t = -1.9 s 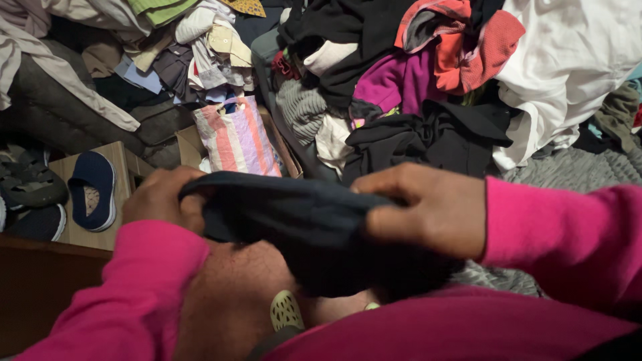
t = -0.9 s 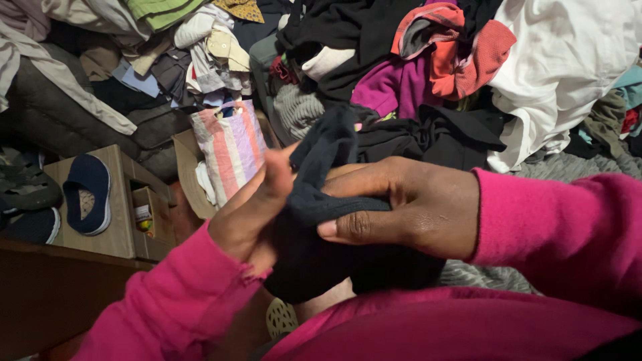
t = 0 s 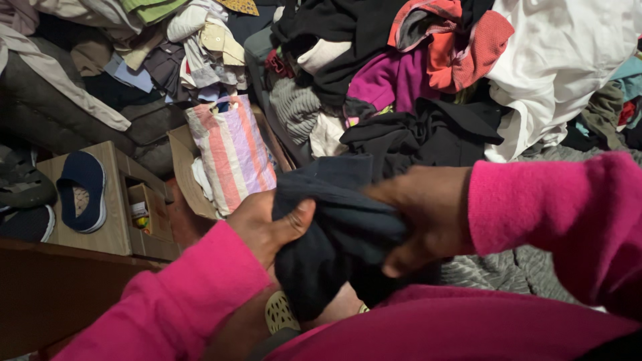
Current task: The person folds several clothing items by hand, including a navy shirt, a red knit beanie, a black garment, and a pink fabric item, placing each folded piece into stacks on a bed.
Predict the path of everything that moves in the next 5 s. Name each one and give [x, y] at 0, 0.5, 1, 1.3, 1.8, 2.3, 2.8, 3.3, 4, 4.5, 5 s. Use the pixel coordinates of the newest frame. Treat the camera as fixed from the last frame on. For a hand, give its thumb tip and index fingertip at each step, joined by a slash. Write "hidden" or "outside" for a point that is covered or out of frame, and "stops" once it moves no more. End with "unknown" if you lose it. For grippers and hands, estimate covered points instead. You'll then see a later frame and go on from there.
dark navy garment: [336, 229] [371, 183] [335, 205] [329, 179] [349, 165] [333, 211] [329, 208] [333, 184] [340, 197] [332, 184] [331, 194]
left hand: [309, 205]/[331, 205] [220, 145]/[281, 154] [220, 141]/[291, 146] [185, 111]/[256, 116] [276, 172]/[301, 155] [271, 178]/[289, 176] [268, 175]/[275, 177] [288, 211]/[248, 105] [261, 203]/[266, 161] [250, 194]/[254, 171] [261, 197]/[255, 180]
right hand: [388, 277]/[358, 233] [508, 208]/[494, 208] [439, 226]/[413, 215] [430, 153]/[383, 127] [433, 114]/[395, 106] [418, 161]/[389, 165] [406, 172]/[425, 124] [390, 193]/[385, 149] [395, 146]/[385, 131] [385, 197]/[380, 129] [404, 192]/[383, 146]

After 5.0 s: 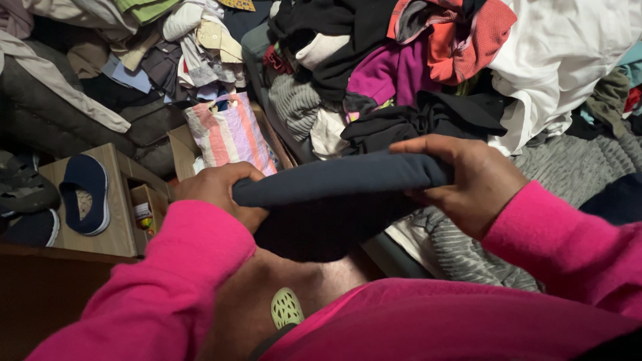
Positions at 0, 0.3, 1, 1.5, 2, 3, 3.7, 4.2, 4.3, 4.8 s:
dark navy garment: [336, 199] [337, 211] [353, 160] [370, 173] [357, 177] [333, 202] [345, 184] [362, 207] [361, 205] [345, 195]
left hand: [267, 204]/[261, 187] [265, 208]/[256, 188] [259, 171]/[243, 148] [248, 120]/[269, 117] [217, 112]/[239, 109] [202, 115]/[245, 121] [276, 192]/[257, 163] [301, 207]/[292, 151] [303, 223]/[287, 166] [303, 224]/[278, 153]
right hand: [409, 195]/[386, 149] [426, 191]/[409, 171] [486, 116]/[460, 122] [525, 80]/[480, 86] [499, 97]/[442, 101] [439, 154]/[405, 152] [442, 142]/[431, 134] [454, 142]/[473, 130] [448, 144]/[437, 126] [404, 225]/[409, 164]

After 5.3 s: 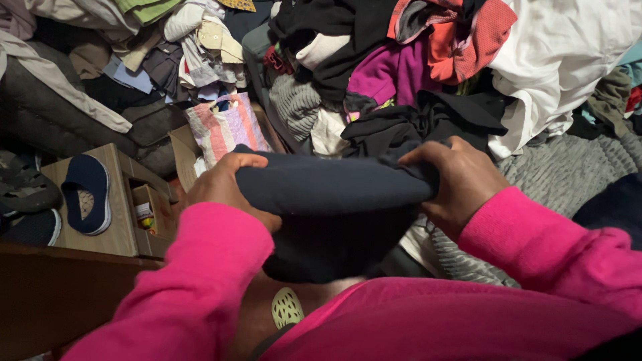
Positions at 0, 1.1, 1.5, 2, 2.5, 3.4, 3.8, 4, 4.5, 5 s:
dark navy garment: [336, 206] [343, 185] [359, 167] [359, 192] [346, 189] [355, 150] [350, 165] [339, 168] [349, 172] [341, 159]
left hand: [270, 226]/[256, 167] [285, 185]/[268, 144] [257, 132]/[247, 108] [243, 116]/[246, 109] [252, 141]/[258, 137] [286, 191]/[269, 102] [268, 193]/[270, 111] [258, 190]/[263, 119] [257, 166]/[250, 156] [227, 103]/[233, 110]
right hand: [421, 198]/[411, 158] [454, 148]/[444, 132] [489, 104]/[465, 98] [483, 93]/[454, 112] [463, 128]/[431, 127] [461, 140]/[454, 89] [438, 192]/[424, 112] [438, 177]/[425, 141] [468, 126]/[461, 148] [448, 122]/[429, 125]

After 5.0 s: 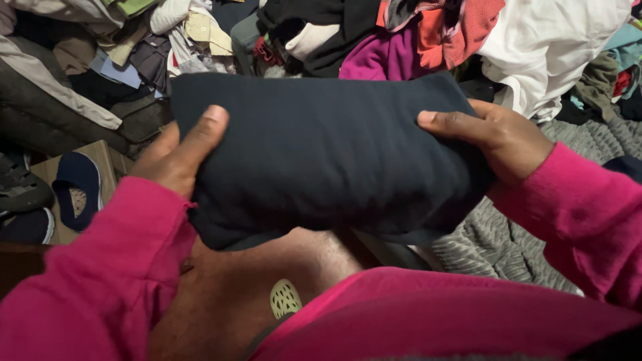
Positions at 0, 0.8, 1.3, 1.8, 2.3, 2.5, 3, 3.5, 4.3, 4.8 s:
dark navy garment: [331, 158] [345, 156] [397, 161] [415, 173] [380, 175] [437, 222] [413, 287] [457, 234] [551, 258] outside
left hand: [213, 109]/[222, 117] [276, 189]/[255, 94] [314, 181]/[307, 162] [352, 123]/[344, 121] [396, 166]/[392, 126] [432, 198]/[467, 148] [448, 192]/[443, 197] [492, 167]/[482, 188] [621, 256]/[632, 223] outside
right hand: [434, 115]/[417, 120] [439, 200]/[422, 121] [523, 142]/[506, 152] [541, 137]/[522, 166] [456, 169]/[437, 200] [475, 131]/[424, 156] [452, 239]/[436, 242] [512, 189]/[497, 189] [620, 303]/outside outside

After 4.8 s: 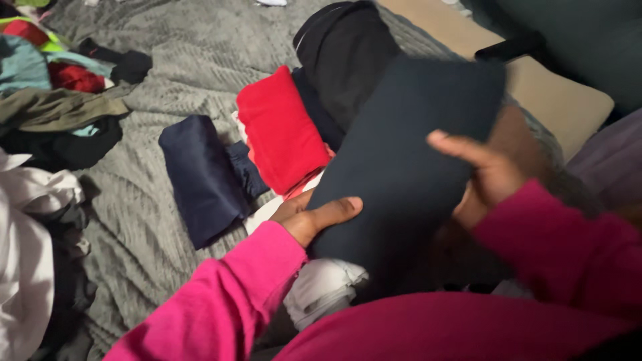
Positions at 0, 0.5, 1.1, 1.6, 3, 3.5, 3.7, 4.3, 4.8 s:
dark navy garment: [411, 165] [473, 165] [480, 153] [469, 140] [469, 140] hidden hidden hidden hidden
left hand: [358, 207]/[364, 184] [332, 204]/[332, 195] [302, 214]/[303, 207] [263, 252]/[267, 242] outside outside outside outside outside
right hand: [437, 133]/[414, 136] [491, 174]/[497, 189] [422, 189]/[429, 148] [385, 187]/[393, 155] outside outside outside outside outside

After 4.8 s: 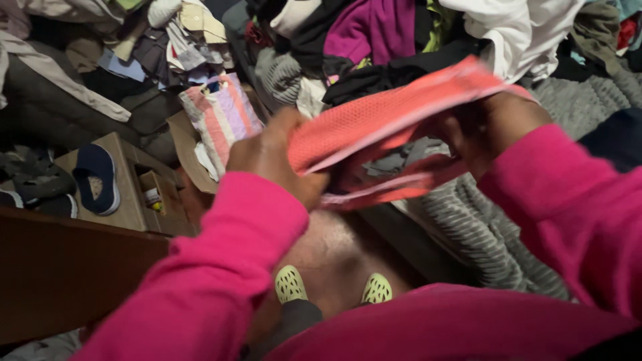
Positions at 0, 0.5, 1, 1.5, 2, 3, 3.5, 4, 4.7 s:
coral pink mesh garment: [401, 135] [433, 132] [377, 162] [367, 160] [331, 136] [330, 148] [377, 149] [361, 156] [346, 141]
left hand: [323, 168]/[307, 121] [353, 157]/[324, 138] [359, 163]/[368, 154] [358, 167]/[356, 158] [194, 77]/[219, 64] [332, 114]/[338, 75] [357, 234]/[382, 229] [347, 178]/[336, 132] [260, 161]/[252, 129]
right hand: [429, 129]/[443, 116] [453, 66]/[379, 73] [365, 27]/[343, 42] [339, 77]/[329, 90] [467, 91]/[452, 94] [366, 182]/[359, 173] [422, 97]/[419, 103] [377, 97]/[330, 128] [424, 91]/[393, 97]

